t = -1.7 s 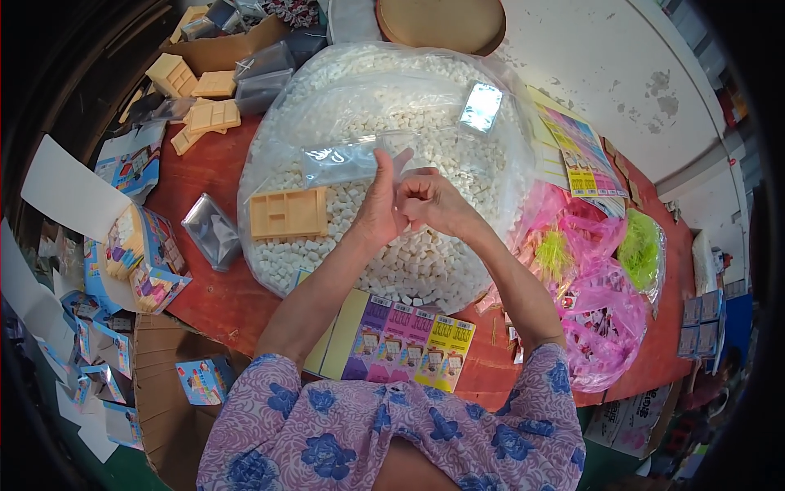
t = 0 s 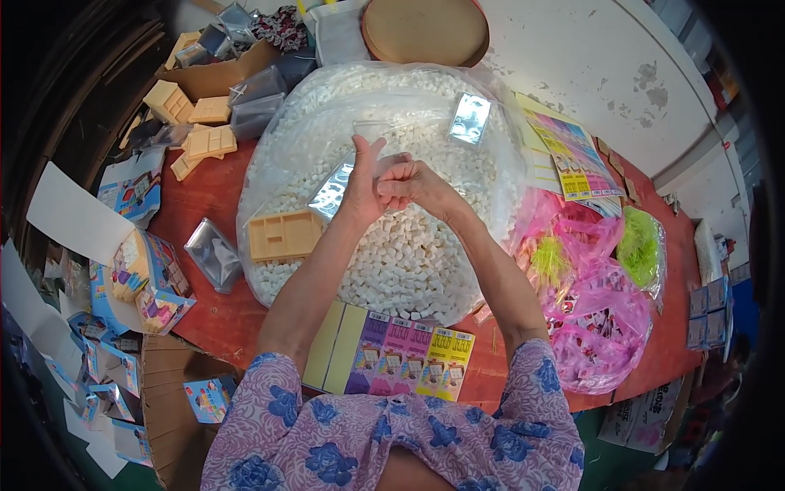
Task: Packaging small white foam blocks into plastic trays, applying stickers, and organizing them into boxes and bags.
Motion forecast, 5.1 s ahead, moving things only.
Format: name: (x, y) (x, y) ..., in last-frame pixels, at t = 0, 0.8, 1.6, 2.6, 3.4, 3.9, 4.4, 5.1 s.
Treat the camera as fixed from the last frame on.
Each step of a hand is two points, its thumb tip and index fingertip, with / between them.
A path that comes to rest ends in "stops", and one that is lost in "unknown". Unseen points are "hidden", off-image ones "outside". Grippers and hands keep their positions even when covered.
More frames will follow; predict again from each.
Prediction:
small shiny stack of plastic sleeves: (470, 119) (470, 119) (470, 119) (470, 119) (448, 127) (446, 116) (428, 97) (460, 88)
stack of long clear plastic bags: (332, 189) (332, 189) (343, 187) (346, 202) (387, 170) (382, 155) (380, 107) (380, 109)
left hand: (356, 139)/(387, 146) (388, 120)/(377, 130) (328, 110)/(313, 90) (321, 179)/(367, 176) (380, 153)/(398, 149) (373, 136)/(388, 134) (381, 87)/(385, 89) (389, 87)/(380, 80)
right hand: (383, 186)/(386, 196) (440, 157)/(442, 156) (355, 217)/(347, 209) (378, 250)/(367, 243) (456, 128)/(469, 136) (452, 122)/(458, 126) (452, 116)/(460, 112) (471, 104)/(470, 97)

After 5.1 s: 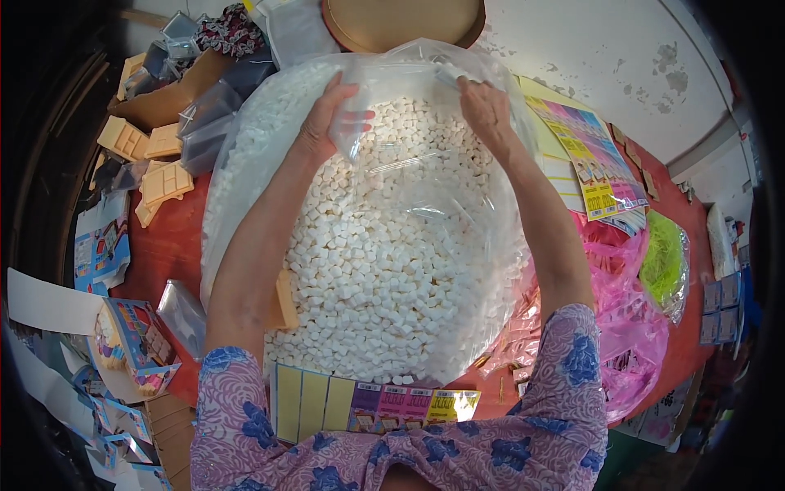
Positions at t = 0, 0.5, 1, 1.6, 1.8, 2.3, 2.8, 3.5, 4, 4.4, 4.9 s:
small shiny stack of plastic sleeves: (451, 79) (473, 80) (485, 115) (491, 159) stops
stack of long clear plastic bags: (350, 119) (356, 132) (360, 144) (362, 194) (348, 239) (342, 266) (348, 267) (423, 278) (434, 278) (450, 301) (397, 284)
left hand: (358, 89)/(349, 78) (376, 117)/(362, 97) (380, 127)/(376, 108) (348, 165)/(383, 168) (318, 204)/(374, 203) (297, 234)/(356, 222) (304, 236)/(337, 221) (407, 233)/(424, 226) (425, 234)/(442, 233) (455, 262)/(464, 256) (353, 244)/(406, 236)
right hand: (467, 96)/(464, 87) (481, 96)/(486, 83) (508, 106)/(517, 100) (388, 197)/(381, 195) (348, 262)/(349, 258) (345, 297)/(348, 297) (361, 270)/(371, 265) (509, 226)/(515, 211) (546, 227)/(545, 228) (551, 237)/(551, 223) (502, 226)/(502, 215)

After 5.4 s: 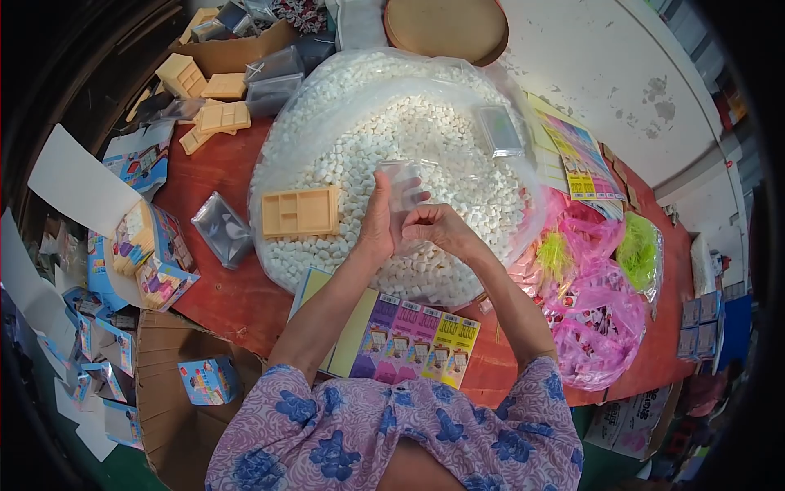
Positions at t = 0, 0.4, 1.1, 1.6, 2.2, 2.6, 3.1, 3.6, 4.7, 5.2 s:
stack of long clear plastic bags: (401, 206) (401, 204) (387, 200) (390, 196) (391, 195) (383, 199) (388, 191) (381, 189) (380, 186) (385, 192)
left hand: (375, 174)/(406, 170) (370, 173)/(403, 166) (360, 153)/(375, 160) (357, 166)/(390, 159) (368, 166)/(393, 163) (353, 159)/(372, 161) (358, 160)/(388, 160) (344, 162)/(384, 158) (347, 152)/(376, 155) (362, 153)/(380, 156)
right hand: (406, 236)/(407, 233) (401, 230)/(402, 234) (456, 173)/(457, 167) (392, 221)/(391, 223) (395, 228)/(397, 232) (425, 189)/(427, 184) (394, 223)/(394, 227) (385, 222)/(385, 222) (385, 207)/(386, 212) (404, 206)/(405, 206)

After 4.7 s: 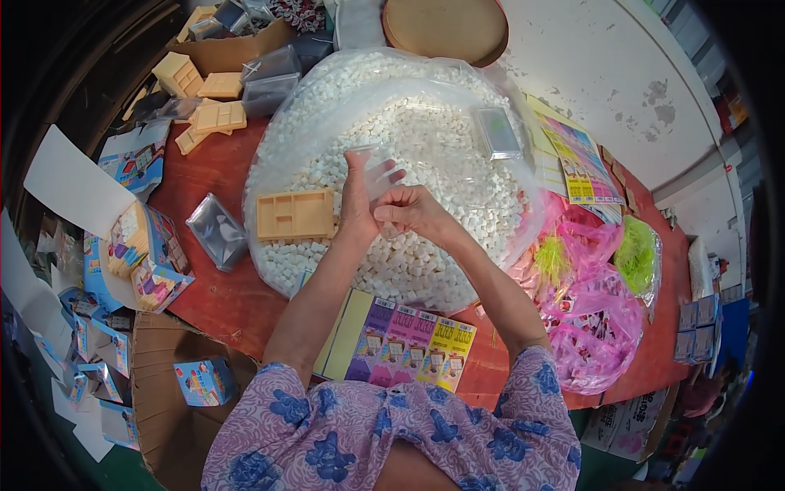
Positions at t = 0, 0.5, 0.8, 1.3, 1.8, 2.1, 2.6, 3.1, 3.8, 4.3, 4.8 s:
large clear sack of white foam blocks: (392, 180) (392, 180) (392, 180) (392, 180) (392, 180) (392, 180) (392, 180) (392, 180) (392, 180) (385, 198) (395, 192)
left hand: (344, 154)/(373, 156) (359, 155)/(377, 157) (349, 153)/(370, 156) (350, 153)/(385, 153) (344, 148)/(364, 152) (344, 149)/(376, 148) (354, 141)/(361, 143) (369, 137)/(378, 133) (384, 138)/(376, 126) (374, 120)/(375, 92) (356, 92)/(352, 91)
right hand: (381, 210)/(383, 215) (401, 209)/(402, 209) (416, 176)/(421, 176) (387, 213)/(388, 217) (434, 166)/(436, 163) (379, 215)/(378, 216) (421, 187)/(424, 185) (382, 196)/(384, 194) (495, 116)/(491, 112) (504, 106)/(501, 106) (510, 99)/(509, 94)

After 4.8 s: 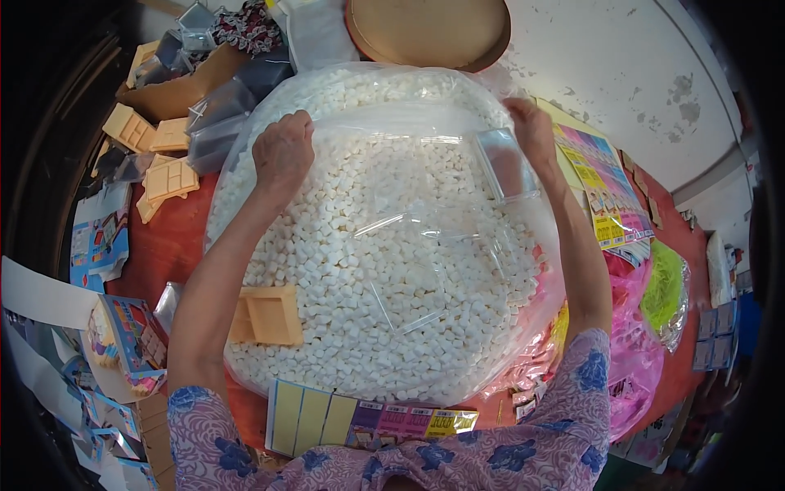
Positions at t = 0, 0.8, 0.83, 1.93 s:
small shiny stack of plastic sleeves: (507, 163) (492, 149) (491, 148) (489, 140)
left hand: (312, 130)/(307, 130) (334, 126)/(332, 120) (334, 121)/(331, 117) (337, 109)/(332, 109)
right hand: (516, 110)/(513, 102) (494, 180)/(512, 130) (497, 178)/(515, 128) (509, 172)/(510, 136)

